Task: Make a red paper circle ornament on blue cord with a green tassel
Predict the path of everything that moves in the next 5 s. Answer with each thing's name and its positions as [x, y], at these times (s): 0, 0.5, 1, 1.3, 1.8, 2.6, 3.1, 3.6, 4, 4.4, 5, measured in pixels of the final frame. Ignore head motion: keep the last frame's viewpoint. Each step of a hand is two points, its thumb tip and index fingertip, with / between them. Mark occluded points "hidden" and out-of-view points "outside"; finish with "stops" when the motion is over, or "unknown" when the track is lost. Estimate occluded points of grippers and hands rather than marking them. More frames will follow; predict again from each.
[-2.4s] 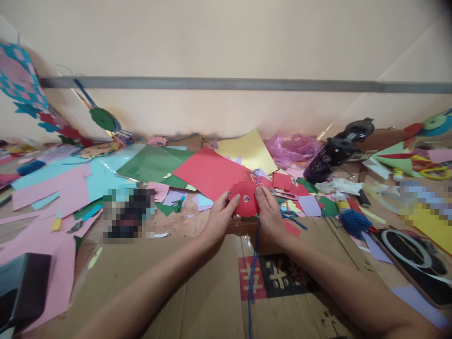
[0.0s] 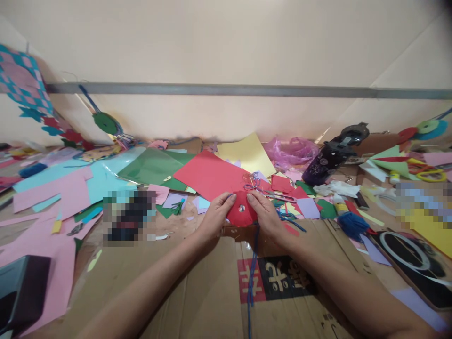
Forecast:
red paper circle ornament: [241, 208] [243, 201] [222, 184] [235, 193] [242, 203] [237, 199] [238, 197] [237, 198] [242, 190] [220, 178] [203, 178]
length of blue cord: [252, 266] [254, 265] [252, 261] [251, 264] [252, 266] [252, 267] [252, 266] [252, 265] [253, 262] [255, 257] [253, 200]
left hand: [240, 195]/[238, 201] [233, 185]/[231, 195] [221, 179]/[214, 183] [233, 189]/[225, 191] [241, 193]/[236, 198] [234, 188]/[230, 194] [225, 184]/[220, 191] [219, 177]/[213, 184] [225, 180]/[222, 189] [219, 177]/[220, 177] [205, 175]/[203, 177]
right hand: [246, 194]/[245, 204] [250, 190]/[247, 196] [239, 201]/[241, 207] [240, 198]/[239, 196] [240, 202]/[239, 194] [238, 202]/[238, 199] [241, 200]/[240, 198] [240, 201]/[241, 200] [244, 195]/[245, 196] [242, 196]/[242, 202] [268, 208]/[270, 216]

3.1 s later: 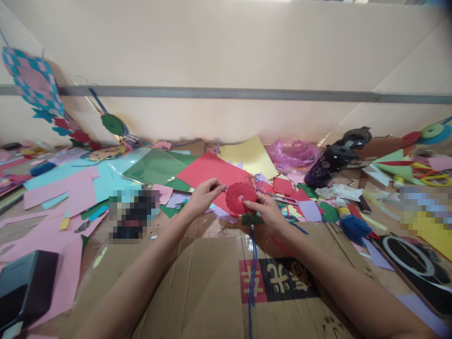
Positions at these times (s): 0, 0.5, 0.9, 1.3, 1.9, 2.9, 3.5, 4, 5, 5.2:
red paper circle ornament: [240, 199] [240, 199] [244, 191] [223, 179] [206, 179] [220, 196] stops
length of blue cord: [254, 266] [254, 266] [254, 262] [256, 257] [255, 201] [249, 252] [236, 263] [245, 256] [250, 250] [251, 251]
small scissors: [285, 200] [285, 200] [285, 200] [285, 200] [285, 200] [285, 200] [282, 198] [297, 193] [247, 222] [244, 222]
left hand: [228, 185]/[223, 192] [222, 178]/[216, 185] [228, 181]/[225, 190] [223, 178]/[223, 178] [208, 176]/[206, 178] [267, 238]/[259, 243] [247, 250]/[251, 262] [254, 250]/[261, 262] [258, 252]/[265, 262] [259, 255]/[265, 264]
right hand: [243, 201]/[243, 200] [242, 202]/[243, 201] [247, 196]/[248, 197] [244, 197]/[245, 203] [270, 209]/[272, 217] [275, 242]/[272, 246] [293, 200]/[292, 202] [300, 204]/[305, 200] [243, 217]/[255, 230] [240, 218]/[253, 229]

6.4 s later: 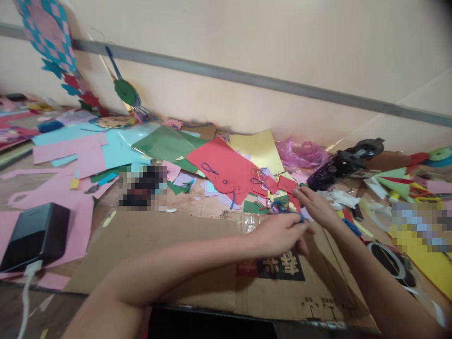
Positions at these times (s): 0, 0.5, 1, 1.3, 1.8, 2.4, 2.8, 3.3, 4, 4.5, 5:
red paper circle ornament: [225, 183] [225, 183] [222, 180] [229, 180] [238, 190] [228, 185] [226, 187] [225, 188] [222, 187] [225, 189] [232, 202]
small scissors: [299, 188] [309, 190] [327, 210] stops
left hand: [308, 226]/[313, 239] [245, 186]/[246, 180] [227, 186]/[228, 169] [230, 177]/[232, 162] [240, 179]/[236, 177] [227, 181]/[221, 184] [227, 184]/[223, 186] [223, 179]/[218, 185] [217, 178]/[215, 182] [223, 180]/[221, 182] [233, 199]/[230, 196]
right hand: [293, 191]/[296, 200] [306, 192]/[302, 190] [233, 196]/[237, 199] [237, 194]/[238, 193] [243, 191]/[243, 192] [242, 194]/[241, 192] [243, 193]/[240, 193] [244, 196]/[242, 196] [245, 197]/[245, 197] [244, 193]/[241, 191] [237, 204]/[237, 204]

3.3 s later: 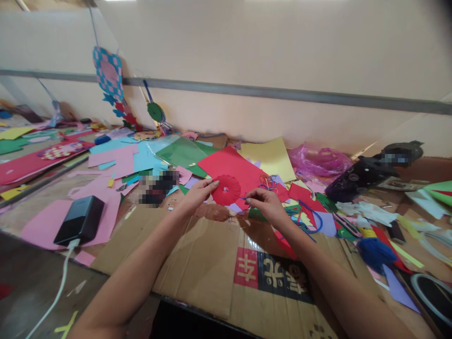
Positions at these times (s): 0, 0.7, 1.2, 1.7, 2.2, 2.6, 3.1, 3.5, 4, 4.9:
red paper circle ornament: [226, 190] [223, 189] [224, 190] [230, 203] [230, 205] [228, 202] [228, 202] [228, 200] [227, 200] [223, 197]
left hand: [224, 181]/[222, 188] [220, 180]/[220, 185] [224, 182]/[225, 185] [234, 201]/[232, 199] [233, 205]/[234, 204] [231, 200]/[232, 200] [231, 199]/[231, 204] [231, 198]/[230, 201] [229, 198]/[230, 199] [226, 195]/[230, 192]
right hand: [247, 200]/[245, 200] [247, 201]/[249, 202] [246, 197]/[244, 195] [238, 206]/[240, 207] [237, 206]/[239, 208] [241, 208]/[247, 208] [243, 205]/[250, 206] [244, 204]/[250, 206] [246, 203]/[250, 205] [246, 203]/[246, 204]

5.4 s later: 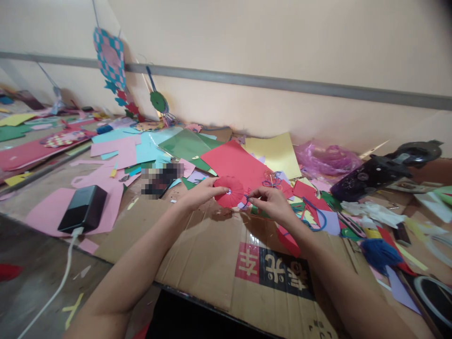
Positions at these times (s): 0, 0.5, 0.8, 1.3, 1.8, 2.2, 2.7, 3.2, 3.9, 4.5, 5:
red paper circle ornament: [229, 191] [230, 192] [229, 192] [228, 192] [225, 190] [223, 187] [221, 185] [220, 183] [228, 186] [256, 179] [257, 178]
left hand: [231, 190]/[234, 187] [231, 192]/[234, 188] [230, 191]/[234, 188] [231, 191]/[233, 188] [230, 188]/[229, 188] [228, 186]/[226, 187] [225, 184]/[223, 182] [225, 183]/[223, 183] [233, 184]/[231, 182] [235, 172]/[226, 177] [230, 162]/[225, 164]
right hand: [250, 199]/[248, 200] [250, 198]/[251, 201] [255, 197]/[253, 200] [258, 197]/[256, 199] [262, 195]/[260, 198] [266, 195]/[264, 196] [264, 188]/[266, 187] [265, 190]/[267, 188] [263, 183]/[259, 181] [264, 183]/[265, 184] [265, 183]/[269, 186]

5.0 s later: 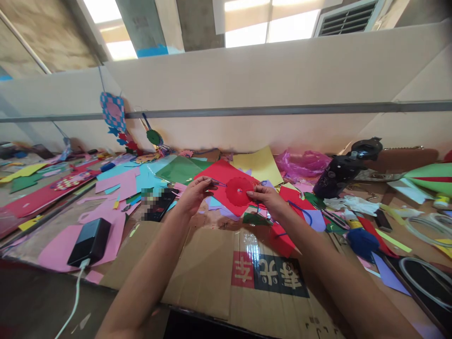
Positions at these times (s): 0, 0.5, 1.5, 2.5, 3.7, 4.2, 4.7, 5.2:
red paper circle ornament: [239, 190] [242, 190] [243, 188] [241, 188] [230, 187] [249, 200] [203, 194] [239, 199]
left hand: [214, 180]/[211, 182] [225, 181]/[220, 183] [227, 183]/[221, 184] [219, 172]/[218, 174] [229, 180]/[218, 187] [220, 178]/[214, 184] [231, 162]/[222, 171] [239, 162]/[232, 172]
right hand: [246, 194]/[252, 196] [248, 192]/[255, 195] [249, 191]/[255, 193] [248, 190]/[255, 194] [247, 191]/[245, 187] unknown

